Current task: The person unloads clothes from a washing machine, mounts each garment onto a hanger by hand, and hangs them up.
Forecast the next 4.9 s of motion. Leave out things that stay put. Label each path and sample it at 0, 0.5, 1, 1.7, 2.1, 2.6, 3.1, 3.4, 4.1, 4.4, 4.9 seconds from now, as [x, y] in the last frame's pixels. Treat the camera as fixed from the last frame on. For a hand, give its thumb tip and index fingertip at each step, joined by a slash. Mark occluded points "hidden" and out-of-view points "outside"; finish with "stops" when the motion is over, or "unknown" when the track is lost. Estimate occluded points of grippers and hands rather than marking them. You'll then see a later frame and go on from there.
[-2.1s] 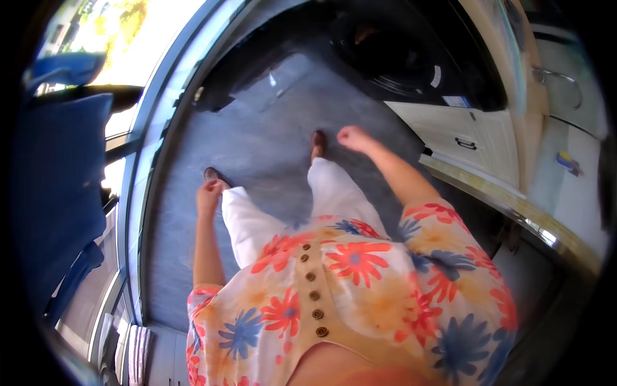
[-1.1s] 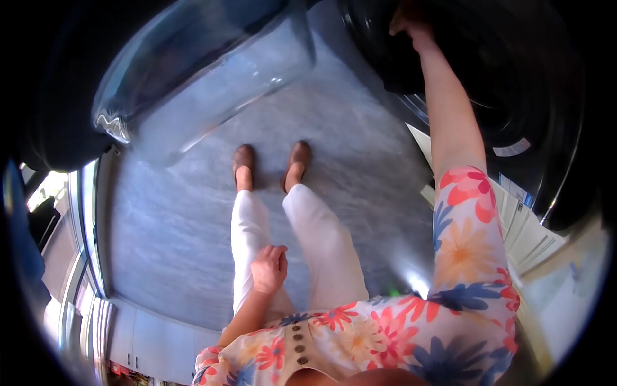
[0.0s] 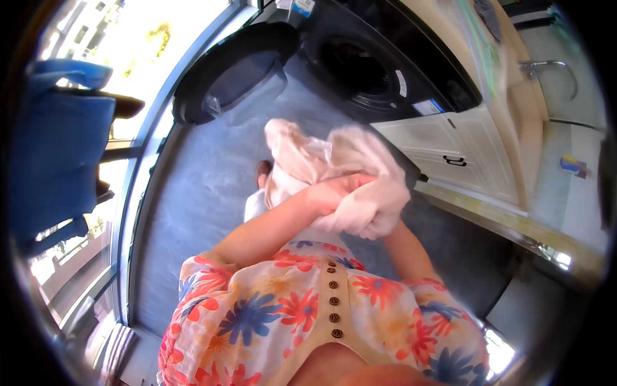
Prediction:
beige trousers: [342, 164] [350, 265] [318, 363] [342, 378] [350, 358] outside [291, 375] outside [305, 375] [309, 384] outside
left hand: [357, 181]/[376, 179] [279, 215]/[292, 206] [293, 292]/[289, 280] [353, 348]/[355, 337] [294, 320]/[291, 313] outside [223, 385]/[220, 381] outside [249, 355]/[252, 351] [292, 359]/[290, 351] outside
right hand: [357, 177]/[344, 169] [399, 212]/[394, 210] [386, 342]/[358, 341] [355, 351]/[347, 340] [387, 374]/[375, 373] outside [330, 361]/[318, 357] outside [360, 335]/[349, 334] [325, 361]/[319, 357] [312, 355]/[305, 347]

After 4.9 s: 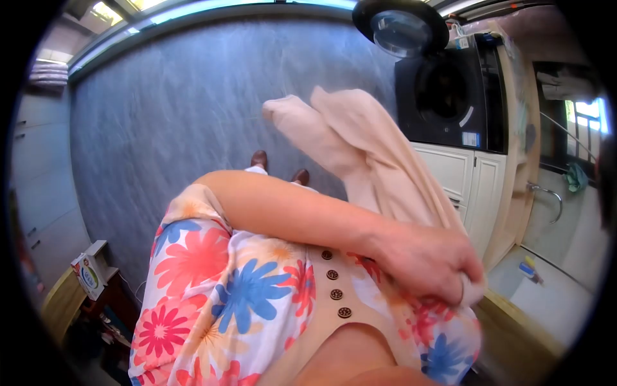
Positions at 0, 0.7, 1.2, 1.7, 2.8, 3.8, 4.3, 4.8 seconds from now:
beige trousers: [381, 159] [377, 138] [333, 92] [345, 87] [313, 97] [398, 113] [367, 102] [310, 113]
left hand: [447, 300]/[458, 300] [394, 152]/[396, 141] [206, 28]/[215, 28] [386, 74]/[386, 65] [375, 114]/[373, 115] [394, 87]/[394, 80] [390, 188]/[396, 189] [191, 50]/[197, 53]
right hand: [392, 118]/[391, 106] [349, 103]/[359, 78] [462, 162]/[454, 149] [348, 88]/[348, 75] [355, 122]/[345, 114] [392, 80]/[386, 73] [360, 40]/[339, 37] [464, 152]/[454, 147]

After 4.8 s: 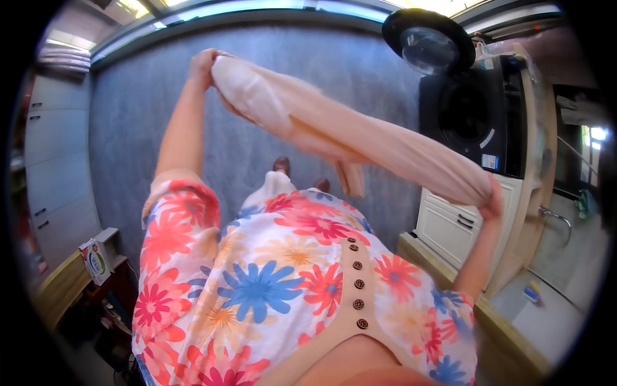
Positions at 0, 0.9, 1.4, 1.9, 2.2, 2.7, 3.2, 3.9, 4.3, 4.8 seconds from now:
beige trousers: [342, 130] [352, 101] [386, 129] [366, 72] [353, 40] [339, 145] [358, 116] [441, 105] [465, 104] [497, 107]
left hand: [225, 54]/[230, 57] [344, 95]/[344, 87] [343, 100]/[346, 99] unknown
right hand: [484, 179]/[474, 172] [405, 72]/[401, 61] [438, 113]/[437, 88] unknown

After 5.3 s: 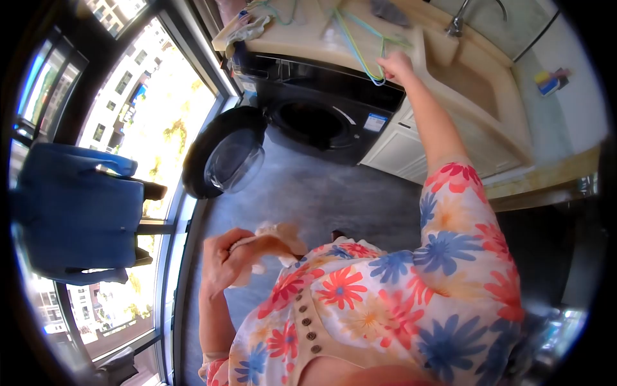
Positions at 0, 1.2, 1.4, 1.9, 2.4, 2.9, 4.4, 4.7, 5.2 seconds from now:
beige trousers: [265, 246] [287, 227] [287, 229] [282, 240] [283, 234] [287, 233] [353, 116] [358, 121] [361, 127]
yellow-green hanger: [362, 48] [362, 43] [363, 43] [364, 40] [386, 49] [408, 50] [384, 59] [399, 63] [420, 61]
tangled light blue hangers: [359, 46] [359, 46] [359, 46] [359, 46] [359, 46] [359, 46] [372, 40] stops
left hand: [247, 247]/[252, 241] [249, 235]/[252, 229] [252, 235]/[255, 229] [251, 240]/[253, 235] [254, 239]/[256, 237] [258, 240]/[261, 238] [347, 68]/[354, 78] [346, 76]/[352, 79] [355, 73]/[358, 79]
right hand: [378, 60]/[386, 69] [376, 55]/[376, 60] [372, 48]/[373, 52] [371, 51]/[375, 53] [400, 61]/[402, 65] [430, 68]/[431, 73] [415, 88]/[413, 90] [431, 87]/[431, 89] [441, 77]/[440, 79]

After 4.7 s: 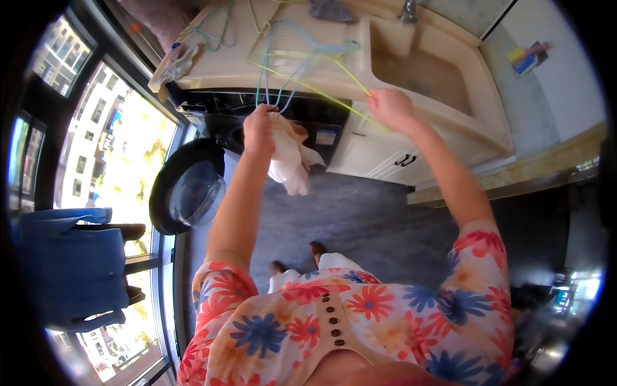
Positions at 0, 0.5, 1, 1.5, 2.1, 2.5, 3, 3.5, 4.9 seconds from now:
beige trousers: [289, 154] [294, 162] [251, 199] [198, 294] [167, 345] [161, 363] [160, 371] [161, 381] [159, 381]
yellow-green hanger: [326, 79] [353, 69] [363, 115] [254, 160] [126, 351] [131, 352] [127, 358] [126, 368] [123, 364]
tangled light blue hangers: [289, 61] [286, 63] [278, 86] [278, 86] hidden hidden hidden hidden hidden
left hand: [269, 106]/[277, 108] [277, 102]/[283, 107] [232, 176]/[238, 156] [167, 265]/[175, 237] [131, 351]/[129, 342] [143, 374]/[141, 367] [146, 380]/[144, 370] outside/[128, 378] [140, 384]/[140, 378]
right hand: [371, 99]/[372, 101] [383, 83]/[384, 84] [375, 121]/[374, 103] [281, 96]/[276, 120] [109, 341]/[118, 339] [126, 353]/[129, 345] [112, 349]/[119, 344] [115, 368]/[122, 361] [113, 363]/[114, 355]

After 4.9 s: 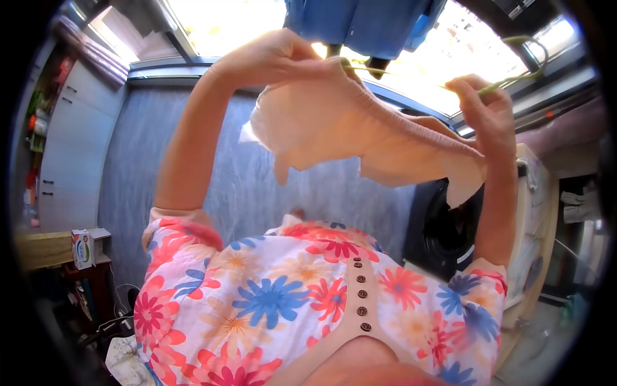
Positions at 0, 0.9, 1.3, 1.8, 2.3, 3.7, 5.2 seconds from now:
beige trousers: [357, 130] [340, 89] [351, 9] outside outside outside outside
yellow-green hanger: [429, 89] [432, 29] outside outside outside hidden hidden
left hand: [330, 65]/[319, 62] [285, 13]/[288, 17] outside outside unknown
right hand: [455, 83]/[447, 86] [481, 24]/[475, 27] outside unknown

